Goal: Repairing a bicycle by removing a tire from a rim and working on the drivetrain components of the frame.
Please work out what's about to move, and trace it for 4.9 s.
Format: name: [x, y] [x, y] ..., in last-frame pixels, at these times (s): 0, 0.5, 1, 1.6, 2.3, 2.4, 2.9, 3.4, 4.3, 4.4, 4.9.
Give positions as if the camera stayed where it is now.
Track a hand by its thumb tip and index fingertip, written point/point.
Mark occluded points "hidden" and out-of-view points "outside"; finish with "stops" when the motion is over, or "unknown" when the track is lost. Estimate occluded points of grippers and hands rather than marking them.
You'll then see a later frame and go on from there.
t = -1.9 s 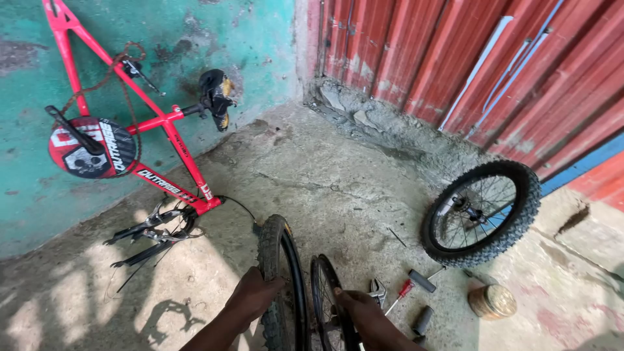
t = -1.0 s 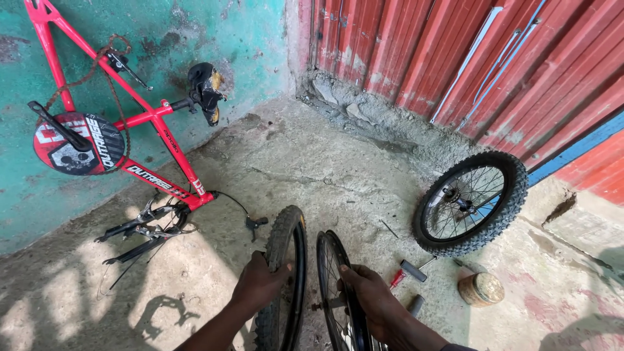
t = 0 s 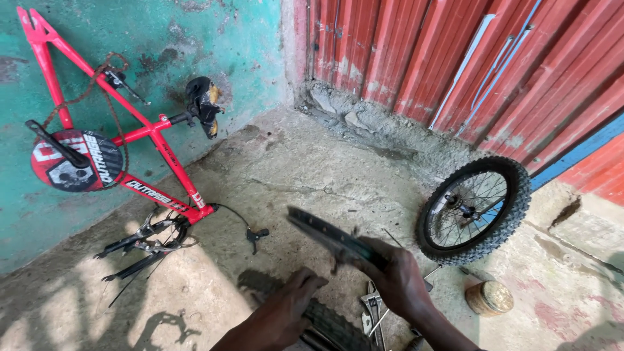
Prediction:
black knobby tire with yellow label: [312, 314] [309, 320] [310, 343] [356, 320] [405, 281] [403, 275] [369, 273] [387, 258] [456, 292] [451, 281] [461, 228]
bare spoked wheel rim: [346, 249] hidden hidden [288, 282] [248, 274] [249, 278] [270, 290] [266, 287] [335, 287] [329, 280] [320, 259]
left hand: [300, 323]/[327, 285] [314, 346]/[314, 302] [305, 340]/[308, 315] [272, 261]/[261, 281] [250, 258]/[257, 258] [249, 257]/[258, 256] [261, 260]/[271, 264] [273, 257]/[276, 267] [322, 259]/[321, 281] [316, 255]/[314, 278] [302, 237]/[299, 252]
right hand: [352, 259]/[350, 245] outside/[320, 301] [330, 330]/[328, 312] [355, 320]/[356, 317] [400, 280]/[412, 272] [397, 275]/[415, 268] [391, 257]/[392, 259] [415, 239]/[421, 259] [485, 246]/[494, 270] [484, 237]/[486, 260] [456, 208]/[465, 205]

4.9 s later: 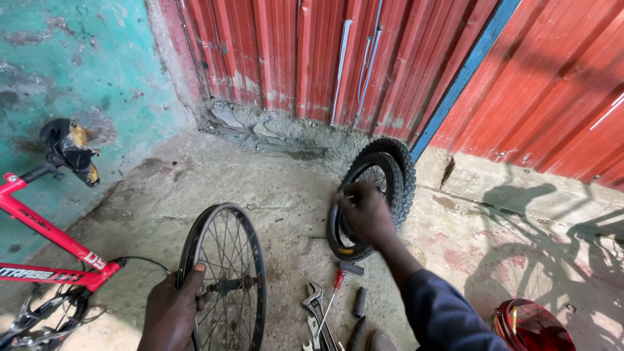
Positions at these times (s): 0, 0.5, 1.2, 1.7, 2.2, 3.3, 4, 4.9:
bare spoked wheel rim: [224, 285] [219, 251] [210, 258] [203, 264] [210, 280] [204, 302] [234, 305] [226, 324]
left hand: [200, 269]/[201, 286] [67, 265]/[105, 286] [202, 301]/[187, 288] [184, 287]/[202, 308] [180, 298]/[198, 316] [207, 310]/[204, 318] [222, 313]/[192, 347] [197, 324]/[190, 343]
right hand: [335, 198]/[344, 192] [310, 199]/[297, 208] [240, 276]/[259, 281] [242, 281]/[261, 284] [247, 274]/[260, 278] [234, 300]/[243, 291] [250, 298]/[249, 300] [293, 219]/[249, 264]

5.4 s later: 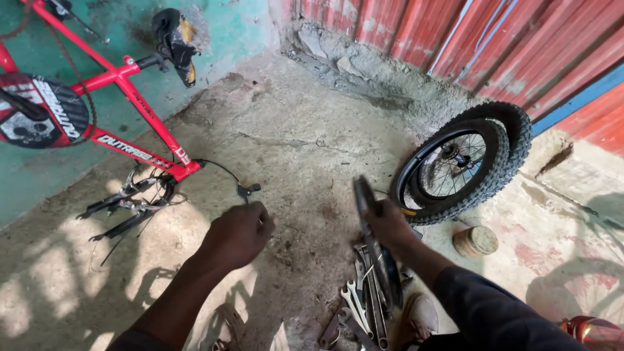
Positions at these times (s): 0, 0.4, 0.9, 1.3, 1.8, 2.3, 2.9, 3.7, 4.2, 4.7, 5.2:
bare spoked wheel rim: [378, 244] [394, 204] [404, 203] [410, 205] [404, 207] [405, 203] [408, 205] [403, 204] [343, 217] [335, 224] [325, 230]
left hand: [269, 223]/[261, 225] [278, 256]/[265, 250] [269, 254]/[257, 248] [266, 248]/[255, 239] [268, 250]/[257, 242] [274, 252]/[262, 244] [282, 259]/[269, 251] [293, 255]/[281, 250] [306, 225]/[302, 221] [307, 218]/[295, 250] [326, 235]/[305, 250]
right hand: [362, 214]/[369, 211] [415, 189]/[418, 186] [424, 192]/[447, 179] [422, 196]/[455, 176] [416, 184]/[438, 180] [420, 186]/[436, 182] [431, 197]/[448, 206] [413, 178]/[411, 179] [372, 191]/[371, 195] [357, 225]/[366, 228] [351, 254]/[364, 241]

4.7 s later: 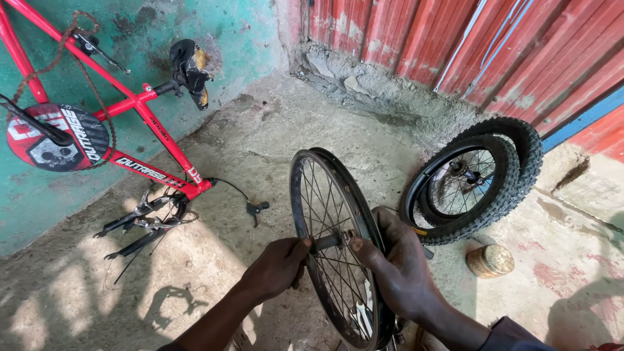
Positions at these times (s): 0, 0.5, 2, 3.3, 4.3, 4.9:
bare spoked wheel rim: [336, 244] [328, 250] [332, 250] [330, 260] [328, 246] [318, 263]
left hand: [310, 237]/[299, 270] [329, 255]/[309, 269] [301, 237]/[292, 275] [300, 243]/[295, 277] [311, 221]/[320, 247] [308, 224]/[313, 252]
right hand: [356, 246]/[365, 248] [352, 274]/[367, 261] [352, 221]/[357, 265] [394, 175]/[346, 199] [343, 278]/[335, 271] [332, 281]/[331, 276]

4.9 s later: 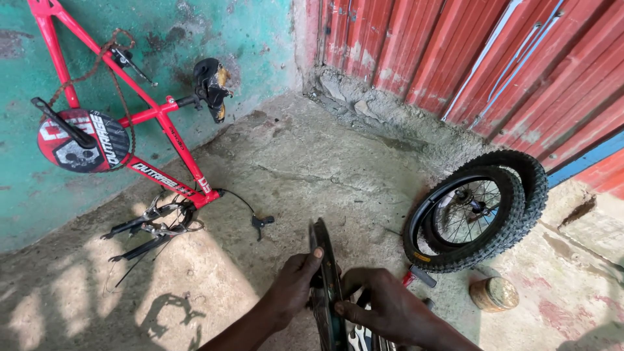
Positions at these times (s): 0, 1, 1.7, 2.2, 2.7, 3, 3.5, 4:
bare spoked wheel rim: [328, 291] [297, 307] [298, 310] [292, 311] [286, 311] [290, 311] [327, 308] [384, 274]
left hand: [320, 250]/[324, 278] [317, 253]/[311, 290] [317, 251]/[316, 285] [313, 251]/[305, 283] [317, 256]/[318, 288] [318, 255]/[311, 292] [335, 281]/[324, 315] [317, 252]/[314, 257]
right hand: [342, 311]/[340, 306] [333, 350]/[320, 317] outside/[321, 313] outside/[326, 327] outside/[325, 320] outside [348, 311]/[348, 254] [389, 244]/[395, 247]

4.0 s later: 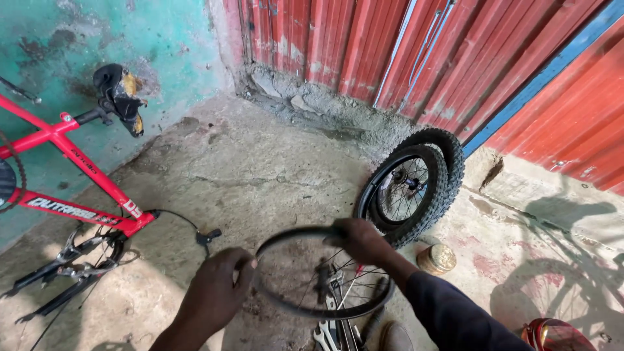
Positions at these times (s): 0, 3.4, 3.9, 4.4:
bare spoked wheel rim: [324, 273] hidden [377, 194] [377, 194]
red bicycle frame with saddle: hidden outside [29, 152] [26, 218]
left hand: [251, 266]/[249, 272] outside outside [37, 240]/[28, 224]

